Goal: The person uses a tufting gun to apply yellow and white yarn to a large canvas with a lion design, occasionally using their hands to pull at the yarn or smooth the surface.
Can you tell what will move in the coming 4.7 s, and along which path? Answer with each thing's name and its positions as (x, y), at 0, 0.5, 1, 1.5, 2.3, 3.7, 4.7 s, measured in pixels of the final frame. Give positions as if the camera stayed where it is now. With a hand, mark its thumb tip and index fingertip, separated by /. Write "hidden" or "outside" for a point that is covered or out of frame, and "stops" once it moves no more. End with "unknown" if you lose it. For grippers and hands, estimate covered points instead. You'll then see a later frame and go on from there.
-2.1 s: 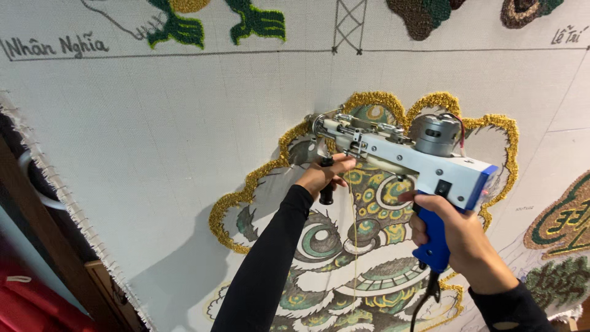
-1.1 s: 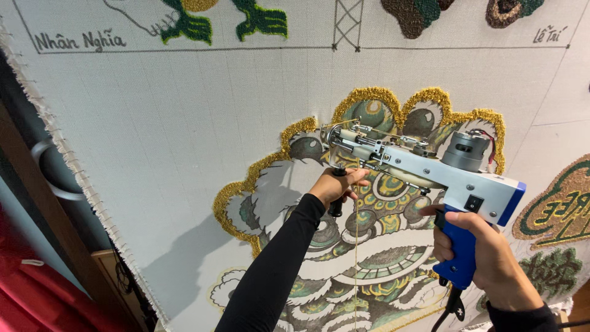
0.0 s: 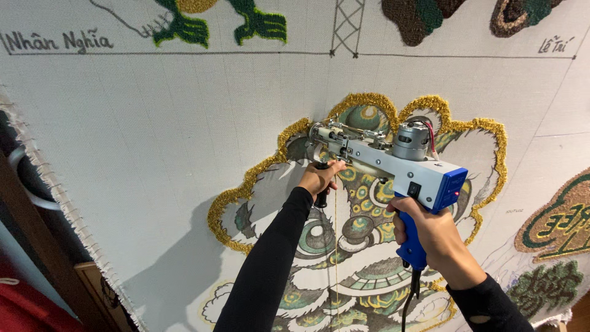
blue and white tufting gun: (389, 164) (394, 160) (428, 168) (461, 178) (313, 255) (329, 268) (335, 273)
left hand: (342, 162)/(342, 168) (342, 155)/(344, 160) (355, 169)/(364, 168) (377, 176)/(383, 177) (271, 283)/(265, 284) (287, 295)/(285, 297) (288, 301)/(281, 300)
right hand: (397, 203)/(393, 210) (400, 195)/(395, 203) (453, 211)/(422, 208) (499, 227)/(450, 223) (312, 150)/(319, 135) (311, 153)/(320, 157) (307, 154)/(311, 154)

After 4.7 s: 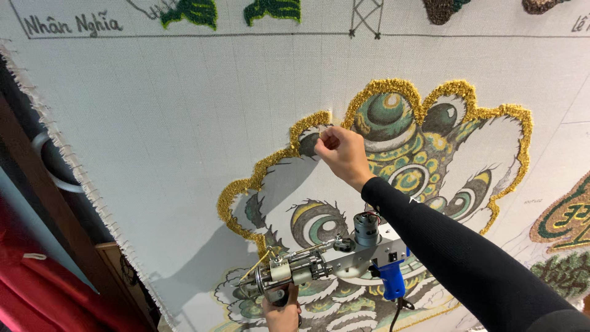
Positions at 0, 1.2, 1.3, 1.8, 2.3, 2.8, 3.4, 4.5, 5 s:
blue and white tufting gun: (343, 261) (357, 266) (371, 265) (415, 285) (416, 274) (436, 278) (448, 253) (443, 171) (423, 160)
left hand: (295, 287)/(289, 285) (308, 295)/(305, 295) (320, 291)/(319, 292) (354, 294)/(344, 280) (350, 269)/(344, 262) (359, 268)/(357, 271) (369, 243)/(365, 238) (374, 170)/(366, 174) (363, 159)/(359, 166)
right hand: (318, 140)/(322, 141) (440, 222)/(404, 237) (441, 272)/(414, 270) (434, 311)/(437, 294) (446, 313)/(450, 296) (468, 318)/(461, 315) (481, 304)/(460, 302) (462, 211)/(452, 216) (430, 198)/(426, 205)

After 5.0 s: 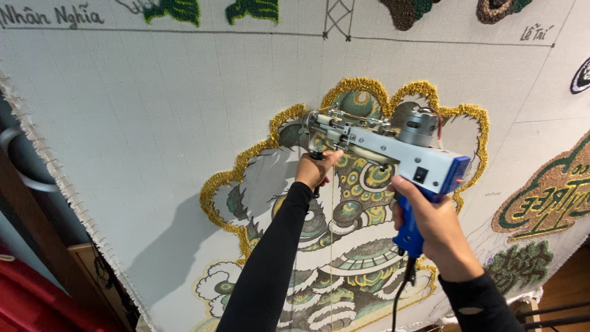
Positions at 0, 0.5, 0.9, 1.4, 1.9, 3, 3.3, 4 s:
blue and white tufting gun: (392, 151) (380, 148) (381, 140) (412, 151) (412, 161) (386, 152) (373, 149) (396, 145)
left hand: (340, 153)/(336, 160) (332, 147)/(331, 148) (332, 139)/(329, 140) (350, 151)/(352, 153) (351, 161)/(349, 165) (337, 149)/(336, 154) (330, 146)/(329, 153) (341, 145)/(338, 143)
right hand: (397, 182)/(394, 190) (381, 174)/(381, 183) (383, 168)/(381, 180) (429, 185)/(413, 193) (430, 194)/(414, 203) (389, 181)/(391, 184) (376, 178)/(377, 183) (404, 172)/(396, 178)

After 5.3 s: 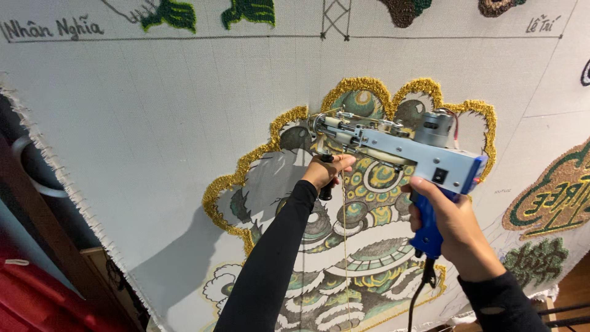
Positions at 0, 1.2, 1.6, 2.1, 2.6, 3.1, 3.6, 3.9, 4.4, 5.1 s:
blue and white tufting gun: (406, 151) (410, 147) (428, 156) (410, 156) (378, 147) (382, 141) (423, 158) (427, 162) (418, 160) (385, 149)
left hand: (351, 159)/(351, 159) (347, 149)/(351, 149) (360, 163)/(360, 165) (353, 164)/(352, 169) (334, 150)/(333, 152) (337, 141)/(335, 146) (355, 156)/(357, 159) (362, 168)/(360, 169) (360, 168)/(359, 170) (340, 150)/(337, 152)
right hand: (418, 181)/(414, 185) (423, 178)/(414, 184) (445, 191)/(428, 197) (424, 186)/(412, 193) (381, 172)/(381, 182) (384, 167)/(383, 177) (436, 190)/(420, 194) (444, 195)/(428, 201) (431, 189)/(418, 198) (386, 176)/(385, 183)

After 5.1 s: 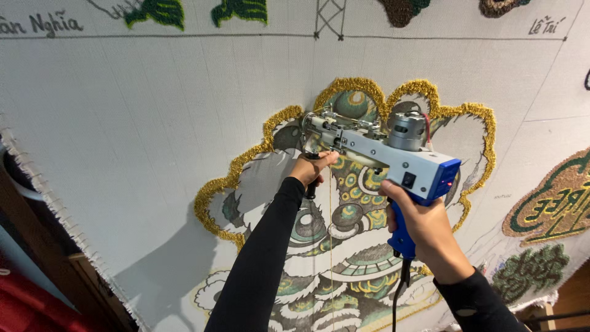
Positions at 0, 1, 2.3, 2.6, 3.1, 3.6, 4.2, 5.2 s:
blue and white tufting gun: (383, 155) (406, 155) (410, 161) (377, 160) (375, 156) (400, 160) (432, 167) (398, 157)
left hand: (336, 155)/(333, 156) (344, 157)/(348, 157) (350, 170)/(349, 174) (334, 156)/(333, 160) (329, 150)/(330, 151) (342, 160)/(345, 156) (359, 166)/(362, 168) (343, 160)/(339, 173)
right hand: (385, 186)/(384, 193) (420, 188)/(409, 196) (424, 194)/(413, 205) (381, 192)/(387, 201) (377, 188)/(375, 189) (409, 193)/(400, 196) (457, 206)/(432, 211) (411, 192)/(403, 200)

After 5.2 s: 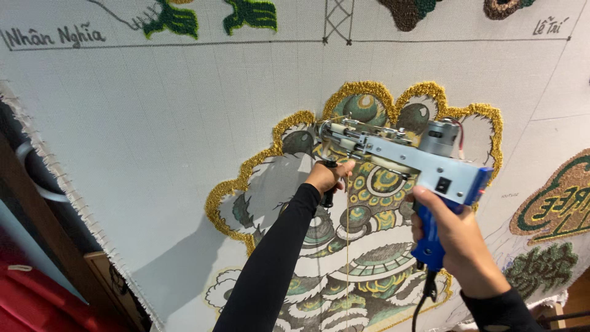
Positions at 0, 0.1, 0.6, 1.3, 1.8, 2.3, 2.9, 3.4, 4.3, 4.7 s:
blue and white tufting gun: (407, 159) (398, 157) (387, 154) (428, 165) (431, 172) (425, 170) (390, 159) (389, 158) (436, 181) (427, 178)
left hand: (352, 162)/(349, 175) (347, 159)/(343, 171) (339, 150)/(340, 157) (361, 162)/(365, 165) (366, 175)/(365, 180) (365, 172)/(363, 176) (341, 157)/(340, 159) (339, 151)/(340, 153) (367, 180)/(366, 183) (366, 178)/(363, 185)
right hand: (421, 193)/(413, 200) (403, 191)/(403, 198) (388, 185)/(389, 188) (443, 198)/(428, 203) (450, 209)/(434, 216) (440, 201)/(427, 211) (393, 189)/(393, 194) (391, 186)/(390, 195) (453, 214)/(432, 221) (444, 212)/(427, 218)

